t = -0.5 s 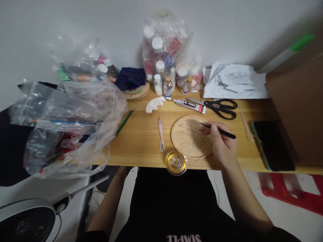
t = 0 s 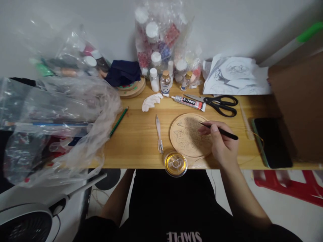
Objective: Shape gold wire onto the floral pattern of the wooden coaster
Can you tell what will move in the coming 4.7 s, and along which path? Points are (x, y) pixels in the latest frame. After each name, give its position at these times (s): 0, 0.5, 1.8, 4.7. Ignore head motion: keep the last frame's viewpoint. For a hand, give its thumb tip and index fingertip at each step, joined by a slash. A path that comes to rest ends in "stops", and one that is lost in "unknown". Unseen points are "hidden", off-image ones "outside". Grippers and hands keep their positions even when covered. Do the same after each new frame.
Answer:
black tweezers: (220, 130) (223, 133) (187, 170) (218, 141)
right hand: (212, 126)/(204, 125) (214, 129)/(206, 127) (178, 168)/(166, 161) (211, 138)/(203, 132)

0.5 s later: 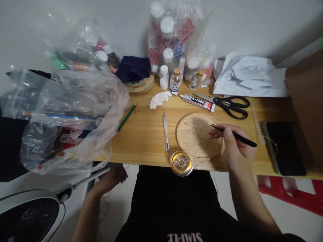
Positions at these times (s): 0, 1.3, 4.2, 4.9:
black tweezers: (234, 135) (197, 170) (228, 142) (189, 158)
left hand: (133, 179)/(126, 183) (171, 161)/(173, 163) (129, 174)/(129, 174) (177, 153)/(176, 163)
right hand: (225, 130)/(216, 128) (186, 167)/(175, 159) (220, 139)/(213, 133) (183, 161)/(178, 150)

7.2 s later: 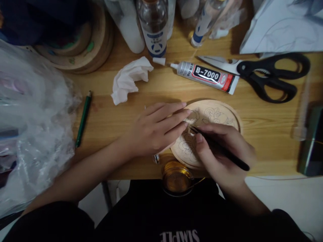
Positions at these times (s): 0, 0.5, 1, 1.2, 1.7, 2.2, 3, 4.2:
black tweezers: (220, 147) (245, 154) (219, 144) (215, 146) (208, 146) (205, 145) (221, 137) (219, 127)
thin gold wire strand: (315, 140) outside outside outside outside outside stops
left hand: (179, 131)/(187, 126) (179, 131)/(186, 126) (182, 130)/(182, 127) (182, 131)/(181, 127) (180, 133)/(183, 125) (178, 131)/(188, 124) (177, 129)/(195, 120) (177, 132)/(182, 126)
right hand: (195, 139)/(200, 128) (214, 140)/(212, 132) (203, 133)/(200, 125) (202, 134)/(201, 125) (195, 135)/(196, 125) (191, 134)/(193, 123) (203, 128)/(203, 117) (200, 124)/(199, 113)

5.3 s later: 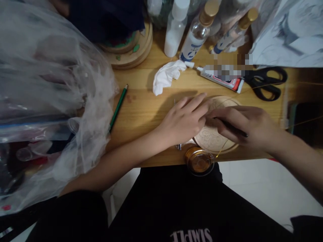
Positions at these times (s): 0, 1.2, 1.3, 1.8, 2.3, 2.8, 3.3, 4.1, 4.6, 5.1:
black tweezers: (230, 126) (249, 132) (255, 135) (249, 136) (241, 131) (234, 130) (232, 129) (235, 128) (237, 126) (238, 127)
thin gold wire strand: (255, 87) (258, 85) (262, 85) (276, 83) (268, 83) (266, 85) (258, 87) (269, 75) (268, 72) (268, 68)
right hand: (217, 122)/(208, 120) (232, 128)/(233, 118) (235, 132)/(239, 120) (232, 133)/(237, 120) (226, 128)/(227, 117) (220, 127)/(221, 115) (219, 126)/(219, 115) (221, 124)/(218, 116) stops

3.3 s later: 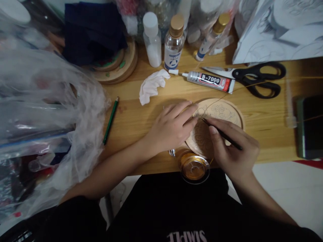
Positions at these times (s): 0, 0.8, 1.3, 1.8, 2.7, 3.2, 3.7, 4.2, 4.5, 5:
black tweezers: (221, 133) (224, 132) (226, 130) (226, 131) (224, 133) (226, 130) (228, 127) (229, 123) (230, 122) (221, 129)
thin gold wire strand: (242, 88) (251, 75) (249, 73) (248, 69) (219, 71) (230, 69) (242, 60) (242, 65) (248, 60) (248, 60)
left hand: (192, 124)/(195, 120) (193, 125)/(201, 121) (192, 126)/(195, 122) (192, 125)/(196, 122) (192, 123)/(198, 126) (193, 122)/(196, 123) stops
right hand: (209, 131)/(206, 120) (210, 129)/(205, 120) (211, 128)/(207, 120) (211, 129)/(204, 122) (214, 131)/(200, 127) unknown

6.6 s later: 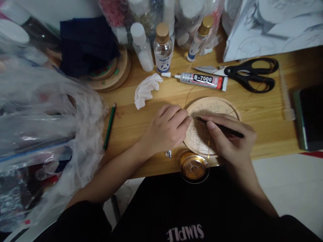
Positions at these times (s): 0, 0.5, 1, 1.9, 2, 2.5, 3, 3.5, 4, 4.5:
black tweezers: (220, 127) (216, 129) (217, 134) (223, 132) (224, 131) (218, 126) (217, 127) (219, 131) (219, 133) hidden
thin gold wire strand: (235, 63) (237, 61) (236, 65) (233, 78) (232, 79) (233, 79) (233, 79) (234, 79) (233, 80) (239, 83)
right hand: (207, 125)/(203, 117) (204, 129)/(199, 120) (204, 130)/(197, 125) (212, 128)/(196, 127) (211, 128)/(201, 123) (206, 125)/(200, 116) (205, 128)/(199, 119) (205, 130)/(197, 124) (205, 130)/(197, 123) (213, 129)/(197, 130)

